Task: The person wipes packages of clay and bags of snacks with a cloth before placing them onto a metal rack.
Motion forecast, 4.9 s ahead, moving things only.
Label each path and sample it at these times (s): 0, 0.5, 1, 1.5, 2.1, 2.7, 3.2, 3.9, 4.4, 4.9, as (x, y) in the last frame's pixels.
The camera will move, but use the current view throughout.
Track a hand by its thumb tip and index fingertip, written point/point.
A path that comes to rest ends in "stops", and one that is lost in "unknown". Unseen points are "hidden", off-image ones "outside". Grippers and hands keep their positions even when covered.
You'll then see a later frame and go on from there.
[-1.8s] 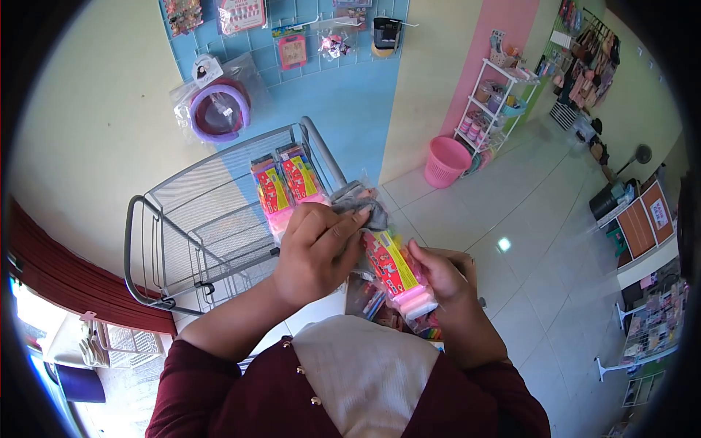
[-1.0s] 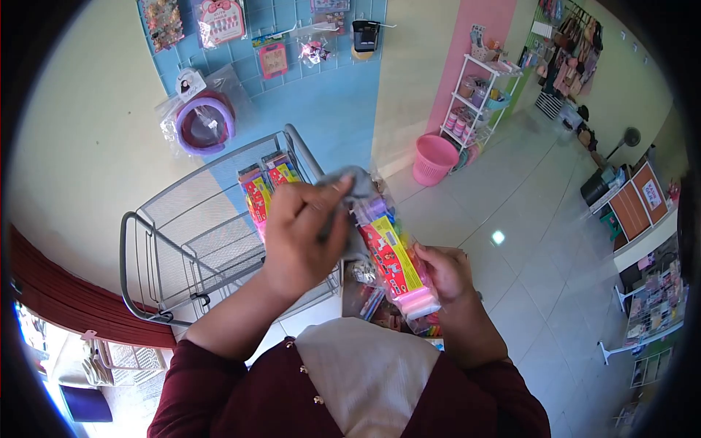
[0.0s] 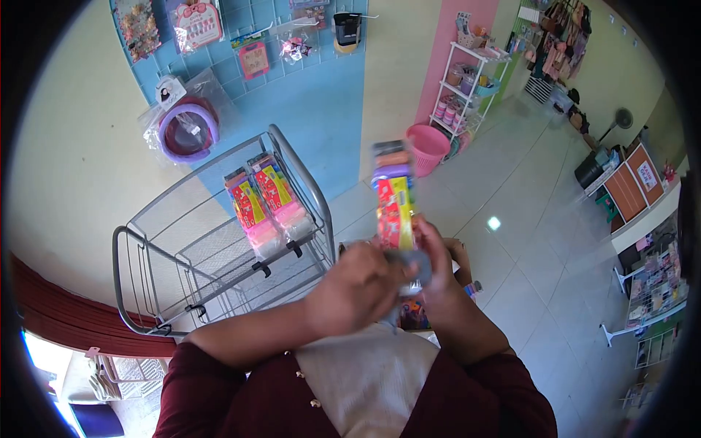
gray cloth: (407, 268) (386, 284) (338, 238) (378, 228) (403, 246) (402, 258) (411, 249) (399, 279) (354, 308) (238, 308)
rainbow clay package: (396, 217) (468, 219) (442, 209) (383, 240) (387, 241) (416, 239) (411, 246) (440, 227) (416, 205) (244, 246)
left hand: (391, 288)/(409, 269) (387, 257)/(394, 251) (337, 227)/(341, 211) (374, 228)/(392, 204) (396, 263)/(409, 247) (405, 240)/(419, 216) (405, 248)/(421, 233) (395, 276)/(406, 255) (362, 289)/(362, 275) (251, 255)/(250, 255)
right hand: (419, 217)/(388, 225) (448, 231)/(451, 194) (453, 229)/(416, 192) (404, 227)/(374, 235) (405, 241)/(386, 243) (439, 225)/(403, 213) (435, 217)/(394, 225) (462, 210)/(436, 203) (427, 221)/(447, 179) (286, 201)/(242, 201)

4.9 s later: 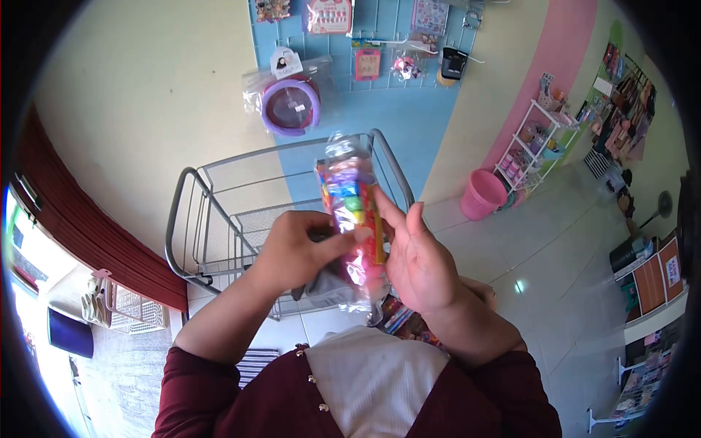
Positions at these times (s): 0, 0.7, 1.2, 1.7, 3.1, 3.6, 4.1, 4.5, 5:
gray cloth: (323, 279) (273, 237) (279, 228) (284, 235) (399, 320) (438, 343) (443, 346) (457, 315) (421, 316)
rainbow clay package: (356, 224) (303, 202) (309, 203) stops
rainbow clay package: hidden hidden hidden hidden (465, 323) (460, 327) (458, 323) (468, 314) (449, 271)
left hand: (363, 234)/(348, 236) (298, 201)/(287, 210) (305, 198)/(288, 207) (308, 201)/(290, 209) (417, 318)/(419, 314) (452, 335)/(449, 320) (455, 339)/(453, 316) (463, 321)/(474, 296) (441, 303)/(441, 256)
right hand: (428, 198)/(366, 186) (304, 251)/(299, 203) (329, 238)/(324, 204) (340, 226)/(331, 198) (480, 308)/(478, 315) (458, 329)/(471, 330) (454, 330)/(465, 324) (463, 323)/(471, 302) (466, 280)/(438, 270)

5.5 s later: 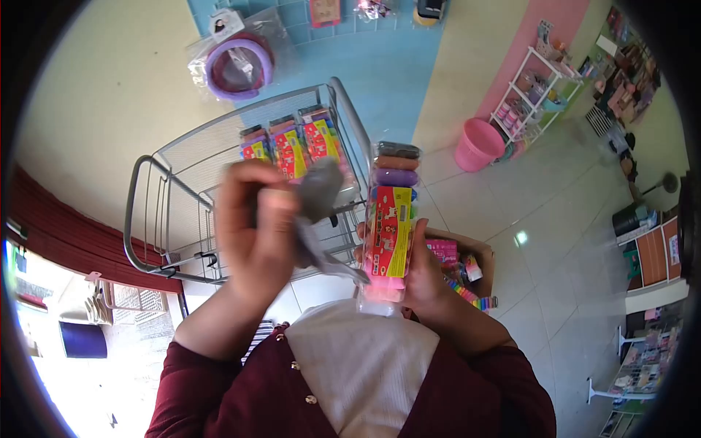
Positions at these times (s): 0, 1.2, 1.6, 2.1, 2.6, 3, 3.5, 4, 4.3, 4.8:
gray cloth: (318, 214) (301, 181) (371, 284) (380, 294) (385, 261) (396, 279) (343, 219) (328, 275) (402, 269) (429, 289)
rainbow clay package: (389, 228) (359, 249) (385, 209) (435, 176) (430, 195) (398, 243) (387, 271) (427, 219) (405, 211) (418, 231)
left hand: (289, 189)/(279, 180) (270, 197)/(298, 169) (348, 303)/(376, 302) (345, 295)/(376, 299) (361, 267)/(387, 249) (356, 281)/(387, 278) (307, 232)/(335, 213) (323, 266)/(325, 244) (371, 290)/(401, 279) (389, 296)/(424, 289)
right hand: (429, 217)/(365, 223) (393, 247)/(365, 256) (422, 209)/(359, 214) (487, 184)/(413, 162) (458, 205)/(412, 177) (424, 204)/(381, 210) (402, 225)/(364, 242) (452, 179)/(401, 158) (424, 190)/(385, 179) (448, 205)/(387, 211)

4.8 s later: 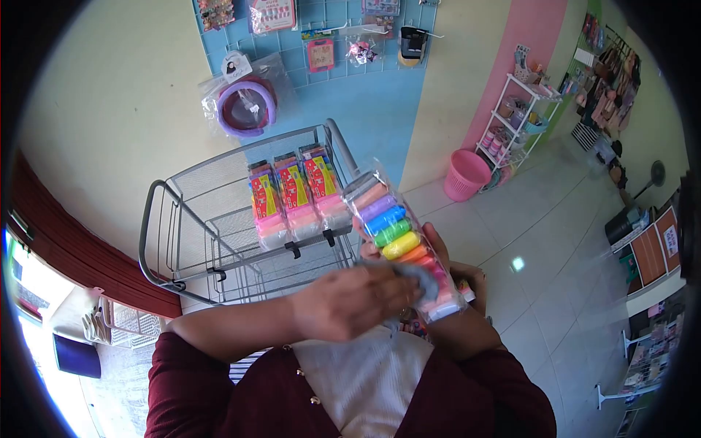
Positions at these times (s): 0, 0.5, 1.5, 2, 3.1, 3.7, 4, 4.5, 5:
gray cloth: (411, 285) (380, 225) (366, 306) (367, 294) (382, 265) (306, 273) (216, 288) (207, 256) (224, 253)
rainbow clay package: (401, 243) (407, 244) (421, 211) (427, 199) (378, 225) (311, 238) (274, 209) (232, 212) (242, 212)
left hand: (378, 294)/(406, 284) (362, 226)/(387, 205) (368, 273)/(390, 261) (367, 259)/(387, 262) (356, 285)/(378, 273) (286, 286)/(301, 273) (198, 208)/(230, 206) (227, 201)/(225, 224) (241, 202)/(225, 226)
right hand: (425, 221)/(375, 228) (414, 215)/(376, 215) (436, 185)/(437, 157) (442, 199)/(481, 168) (422, 210)/(364, 214) (335, 203)/(295, 227) (271, 184)/(248, 193) (259, 235)/(251, 208) (262, 235)/(263, 190)

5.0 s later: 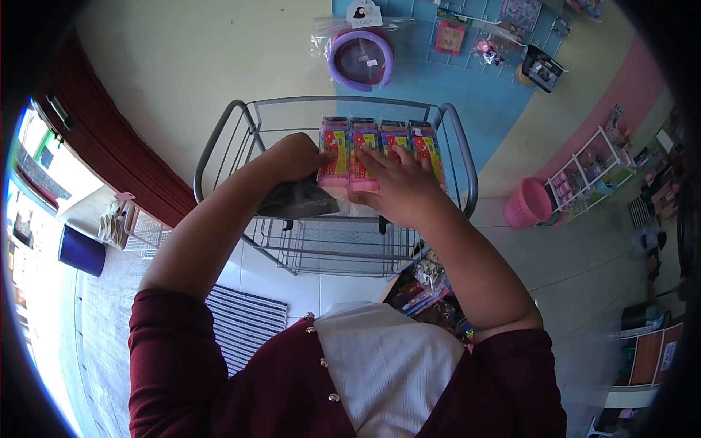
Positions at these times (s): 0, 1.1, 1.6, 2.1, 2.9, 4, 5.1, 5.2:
gray cloth: (298, 200) (409, 309) (448, 343) (470, 354) (513, 303) (404, 250) (436, 269) (395, 197)
rainbow clay package: hidden (476, 352) (476, 352) (480, 352) (531, 295) (412, 239) (401, 238) (413, 251)
left hand: (337, 153)/(307, 172) (445, 304)/(445, 302) (468, 341)/(469, 336) (488, 355)/(494, 342) (526, 304)/(527, 294) (424, 234)/(422, 208) (414, 310)/(434, 293) (386, 231)/(398, 211)
right hand: (353, 197)/(366, 150) (538, 326)/(534, 323) (490, 355)/(486, 354) (502, 360)/(490, 351) (548, 315)/(551, 302) (465, 268)/(395, 244) (458, 262)/(412, 252) (454, 275)/(396, 249)

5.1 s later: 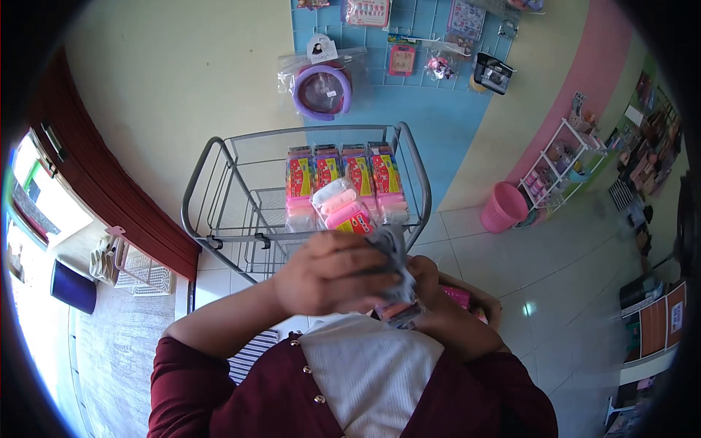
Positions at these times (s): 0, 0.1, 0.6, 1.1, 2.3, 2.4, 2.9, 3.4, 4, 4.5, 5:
gray cloth: (389, 261) (347, 204) (344, 222) (394, 246) (370, 186) (394, 215) (407, 232) (334, 252) (396, 219) (401, 217) (423, 291)
rainbow clay package: (367, 246) (377, 255) (375, 258) (383, 236) (387, 244) (389, 239) (388, 237) (392, 223) (389, 230) (395, 232) (408, 219)
left hand: (376, 299)/(389, 280) (343, 234)/(350, 215) (331, 246)/(350, 210) (372, 296)/(394, 269) (356, 227)/(373, 196) (374, 253)/(397, 226) (379, 268)/(406, 251) (299, 259)/(318, 230) (368, 243)/(394, 234) (367, 244)/(392, 232) (381, 311)/(402, 301)
right hand: (418, 259)/(373, 253) (410, 266)/(356, 250) (389, 239)/(354, 250) (406, 232)/(375, 233) (413, 223)/(379, 226) (417, 219)/(384, 220) (415, 215)/(384, 217) (455, 241)/(391, 204) (416, 211)/(378, 226) (420, 222)/(383, 229) (442, 260)/(399, 209)

